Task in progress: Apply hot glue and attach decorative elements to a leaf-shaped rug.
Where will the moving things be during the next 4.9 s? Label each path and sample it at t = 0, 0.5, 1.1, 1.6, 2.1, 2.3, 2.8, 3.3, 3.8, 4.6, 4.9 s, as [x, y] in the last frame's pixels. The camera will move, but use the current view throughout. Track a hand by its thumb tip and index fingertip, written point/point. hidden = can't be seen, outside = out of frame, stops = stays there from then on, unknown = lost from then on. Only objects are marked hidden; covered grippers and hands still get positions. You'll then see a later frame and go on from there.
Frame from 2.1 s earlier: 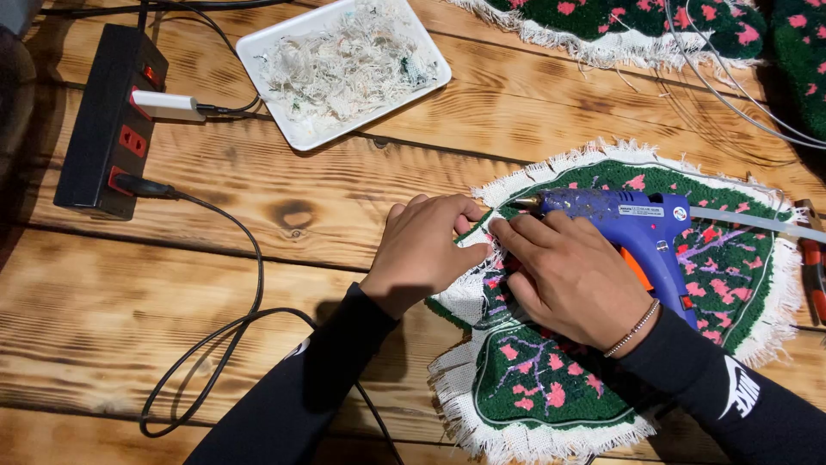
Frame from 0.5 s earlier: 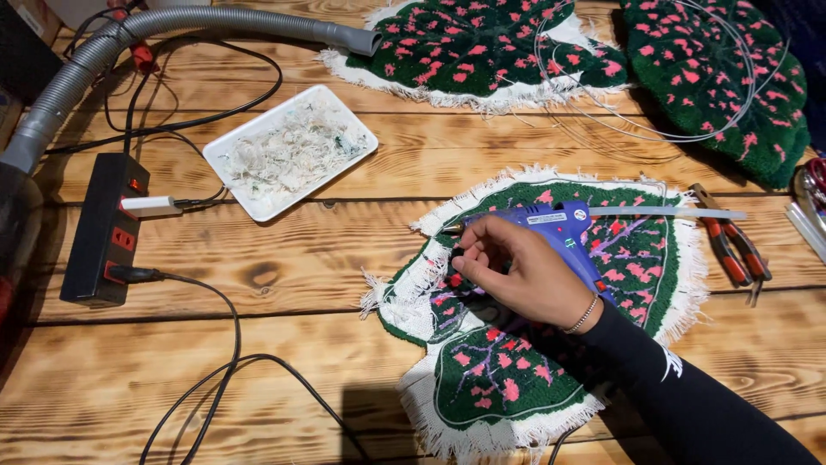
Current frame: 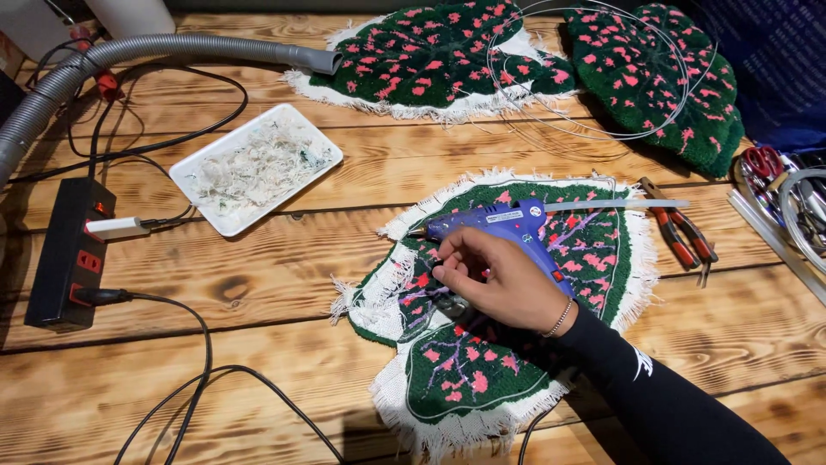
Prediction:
blue hot glue gun: [506, 225] [506, 225] [506, 225] [506, 225] [511, 244] [514, 239] [554, 241] [559, 247] [563, 237] [536, 247] [532, 250]
green leaf-shaped rug with white fringe: [501, 310] [501, 310] [501, 310] [501, 310] [501, 310] [501, 310] [507, 319] [487, 328] [484, 339] [488, 330] [486, 329]
right hand: [439, 276]/[442, 263] [478, 274]/[479, 268] [556, 247]/[525, 288] [581, 245]/[555, 260] [540, 312]/[558, 236] [539, 303]/[560, 239] [563, 311]/[561, 290] [566, 316]/[559, 298] [560, 310]/[557, 295] [586, 263]/[597, 250] [594, 269]/[602, 248]

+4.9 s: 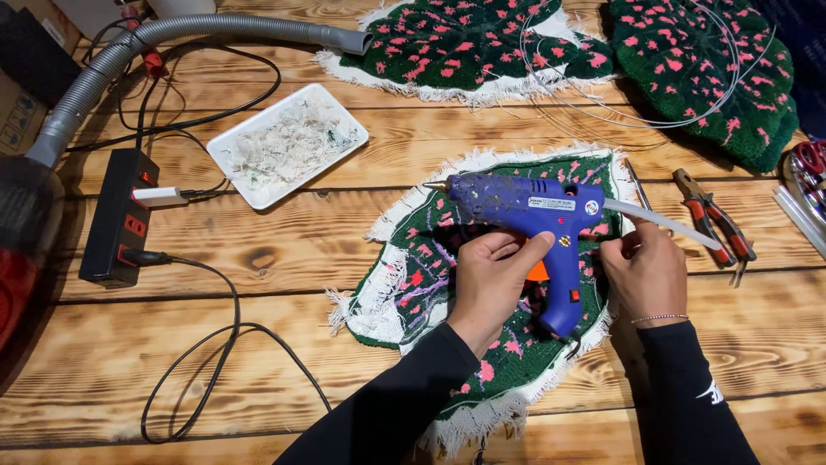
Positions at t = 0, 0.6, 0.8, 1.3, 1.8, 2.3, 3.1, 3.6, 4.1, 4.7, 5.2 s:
blue hot glue gun: [542, 211] [532, 208] [518, 199] [507, 188] [500, 186] [505, 187] [516, 202] [500, 214] [489, 220] [481, 221] [479, 223]
green leaf-shaped rug with white fringe: [497, 294] [496, 295] [497, 297] [498, 295] [497, 295] [493, 295] [488, 285] stops
left hand: [548, 239]/[549, 239] [538, 233]/[541, 239] [524, 221]/[527, 231] [511, 210]/[513, 216] [506, 207]/[509, 214] [498, 211]/[497, 218] [385, 221]/[378, 223] [383, 220]/[379, 226] [380, 218]/[377, 225] [377, 224]/[378, 230] [375, 224]/[378, 230]
right hand: [611, 240]/[621, 221] [603, 259]/[619, 220] [601, 262]/[614, 224] [597, 262]/[613, 224] [582, 244]/[600, 218] [521, 215]/[503, 220] [529, 244]/[505, 228] [512, 242]/[492, 247] [500, 247]/[484, 256] [493, 249]/[483, 250] [492, 251]/[484, 248]

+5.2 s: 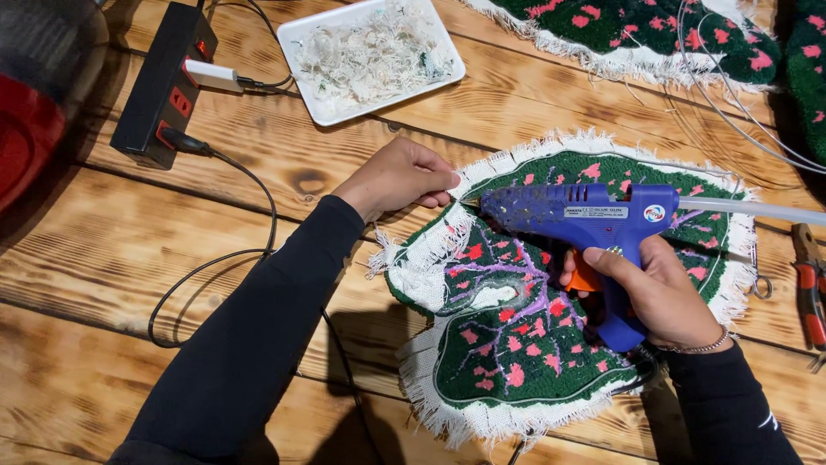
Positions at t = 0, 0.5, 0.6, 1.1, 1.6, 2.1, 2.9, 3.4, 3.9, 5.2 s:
blue hot glue gun: [591, 220] [594, 218] [593, 218] [592, 219] [602, 220] [612, 229] [624, 244] [614, 241] [604, 229] [594, 222]
left hand: [457, 178]/[455, 184] [456, 180]/[455, 186] [456, 180]/[454, 186] [454, 180]/[454, 186] [569, 246]/[562, 247] [575, 227]/[591, 228] [588, 243]/[604, 236] [579, 239]/[596, 237] [573, 229]/[586, 235] [453, 181]/[448, 181]
right hand: [590, 254]/[578, 246] [592, 254]/[584, 257] [591, 253]/[584, 261] [591, 254]/[588, 264] [599, 258]/[591, 247] [767, 240]/[726, 204] [760, 247]/[741, 261] [754, 249]/[732, 250] [611, 265]/[594, 263] [598, 254]/[577, 258]

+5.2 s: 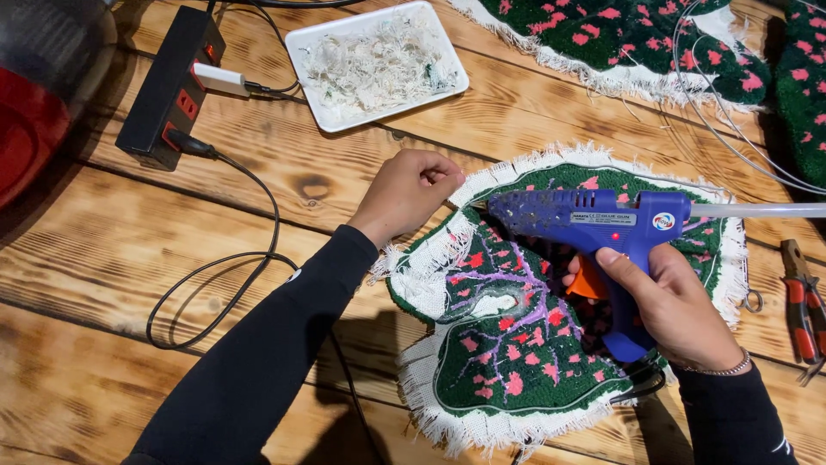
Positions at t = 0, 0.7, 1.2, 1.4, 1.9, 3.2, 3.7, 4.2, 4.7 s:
blue hot glue gun: [600, 223] [602, 224] [605, 226] [607, 225] [601, 227] [586, 236] [586, 239] [597, 236] [602, 229]
left hand: [462, 180]/[455, 180] [463, 182]/[454, 185] [462, 182]/[454, 186] [462, 182]/[454, 187] [461, 181]/[453, 186] [452, 190]/[439, 196] [452, 191]/[437, 202] [454, 190]/[436, 203] [454, 191]/[440, 194]
right hand: [603, 255]/[582, 259] [603, 256]/[587, 254] [601, 255]/[580, 270] [602, 255]/[581, 272] [597, 259]/[581, 275] [587, 269]/[570, 273] [583, 270]/[565, 274] [596, 265]/[568, 265] [604, 253]/[573, 250]

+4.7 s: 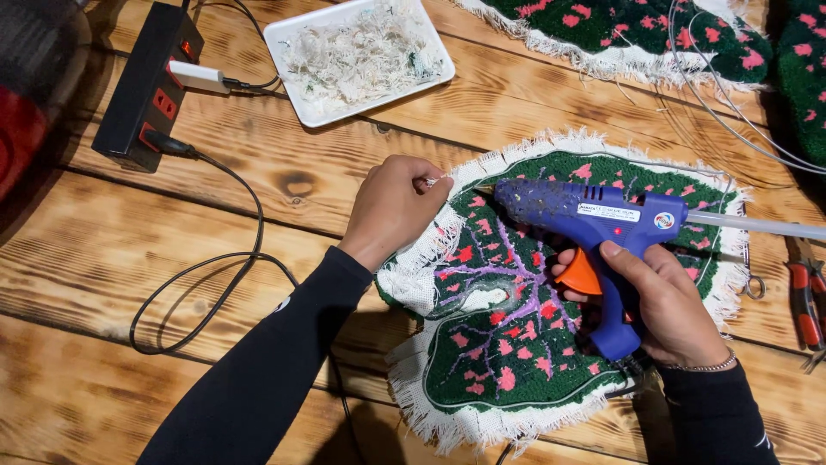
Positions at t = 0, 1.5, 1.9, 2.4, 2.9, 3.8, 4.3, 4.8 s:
left hand: [450, 184]/[437, 187] [475, 258]/[455, 253] [468, 255]/[453, 220] [444, 229]/[449, 206] [447, 235]/[439, 199] [451, 240]/[450, 194] stops
right hand: [606, 245]/[574, 242] [474, 228]/[462, 211] [476, 231]/[463, 213] [473, 227]/[461, 210] [483, 238]/[456, 216] [478, 239]/[456, 211] [477, 239]/[461, 220] [481, 247]/[463, 228]

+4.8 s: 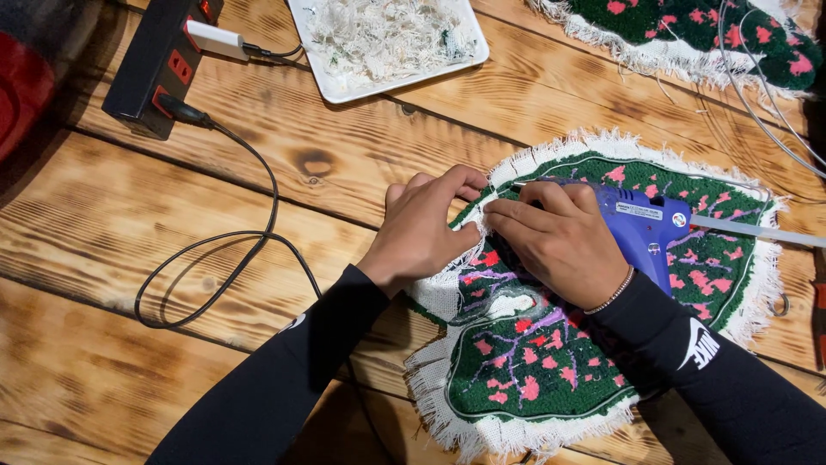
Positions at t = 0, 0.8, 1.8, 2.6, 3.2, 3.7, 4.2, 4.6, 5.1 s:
right hand: [507, 240]/[492, 219] [507, 265]/[495, 232] [497, 258]/[493, 216] [499, 253]/[498, 196] [505, 259]/[504, 201] [500, 260]/[499, 200] [514, 263]/[502, 201] [504, 264]/[497, 202] [512, 267]/[497, 203]

